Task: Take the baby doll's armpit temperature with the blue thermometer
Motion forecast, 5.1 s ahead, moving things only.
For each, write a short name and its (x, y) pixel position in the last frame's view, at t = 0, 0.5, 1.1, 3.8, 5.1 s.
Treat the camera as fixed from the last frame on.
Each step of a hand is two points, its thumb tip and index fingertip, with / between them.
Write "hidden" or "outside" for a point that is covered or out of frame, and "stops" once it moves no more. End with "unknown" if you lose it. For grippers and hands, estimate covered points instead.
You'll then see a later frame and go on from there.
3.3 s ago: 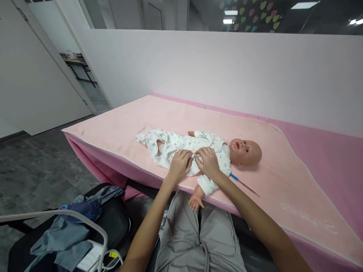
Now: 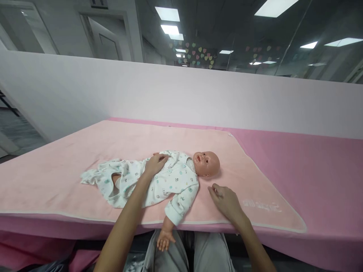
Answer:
blue thermometer: hidden hidden (219, 187) (212, 192) (212, 192)
left hand: (168, 157)/(168, 158) (166, 158)/(167, 158) (165, 160)/(167, 160) (184, 153)/(183, 144) (184, 167)/(185, 167)

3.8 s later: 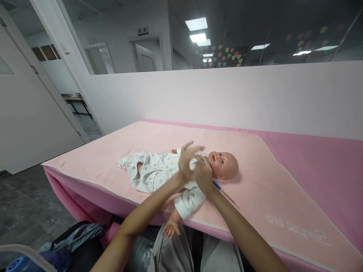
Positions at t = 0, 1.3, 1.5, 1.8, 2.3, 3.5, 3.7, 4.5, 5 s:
left hand: (196, 149)/(196, 141) (197, 164)/(198, 165) (197, 162)/(198, 163) (197, 161)/(198, 163) (197, 162)/(199, 163) (196, 160)/(197, 162) (187, 159)/(189, 163) (182, 167)/(184, 167) (184, 170)/(186, 166)
right hand: (199, 166)/(193, 156) (198, 165)/(196, 158) (198, 166)/(194, 158) (198, 165)/(193, 159) (198, 164)/(193, 159) (201, 165)/(195, 160) (200, 168)/(192, 163) (191, 171)/(188, 171) (191, 168)/(189, 169)

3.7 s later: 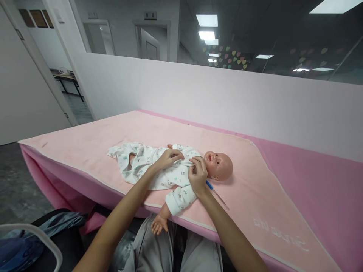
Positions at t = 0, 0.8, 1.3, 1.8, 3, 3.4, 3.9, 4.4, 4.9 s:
left hand: (183, 156)/(185, 160) (178, 163)/(179, 164) (179, 167)/(182, 163) (179, 166)/(182, 162) (162, 168)/(165, 166) (158, 166)/(162, 166) unknown
right hand: (195, 167)/(188, 160) (186, 169)/(183, 168) (187, 166)/(184, 166) stops

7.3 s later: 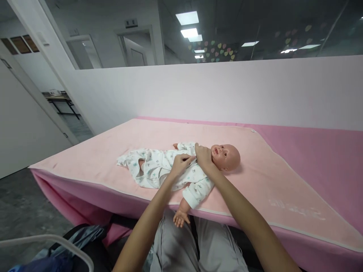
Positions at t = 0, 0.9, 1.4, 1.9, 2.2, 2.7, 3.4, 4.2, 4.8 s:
left hand: (195, 157)/(194, 164) (189, 144)/(185, 151) stops
right hand: (191, 152)/(193, 147) (209, 154)/(209, 154) (232, 144)/(227, 145) (241, 142)/(234, 141) (233, 147)/(229, 143) (242, 144)/(234, 144) (230, 147)/(229, 143) (229, 147)/(227, 143) (233, 147)/(230, 146)

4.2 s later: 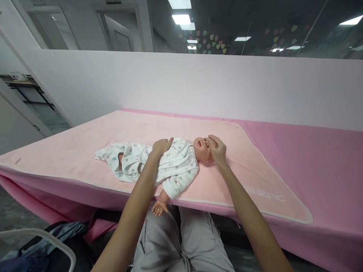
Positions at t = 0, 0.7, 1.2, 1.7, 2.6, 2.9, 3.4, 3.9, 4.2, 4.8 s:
blue thermometer: hidden hidden hidden hidden hidden (186, 131) (193, 154) (216, 175) stops
left hand: (173, 138)/(169, 144) (173, 138)/(169, 145) (172, 138)/(168, 144) (184, 150)/(186, 147) (178, 141)/(178, 138) (172, 137)/(177, 133) (179, 141)/(181, 142) (184, 153)/(187, 151) (182, 146)/(183, 148) (183, 149)/(185, 148)
right hand: (210, 140)/(209, 136) (215, 140)/(212, 139) (221, 138)/(217, 137) (185, 160)/(187, 167) (178, 143)/(179, 143) (198, 126)/(198, 129) (206, 157)/(207, 156) (226, 179)/(225, 181) (183, 153)/(184, 153) (184, 151)/(181, 151)

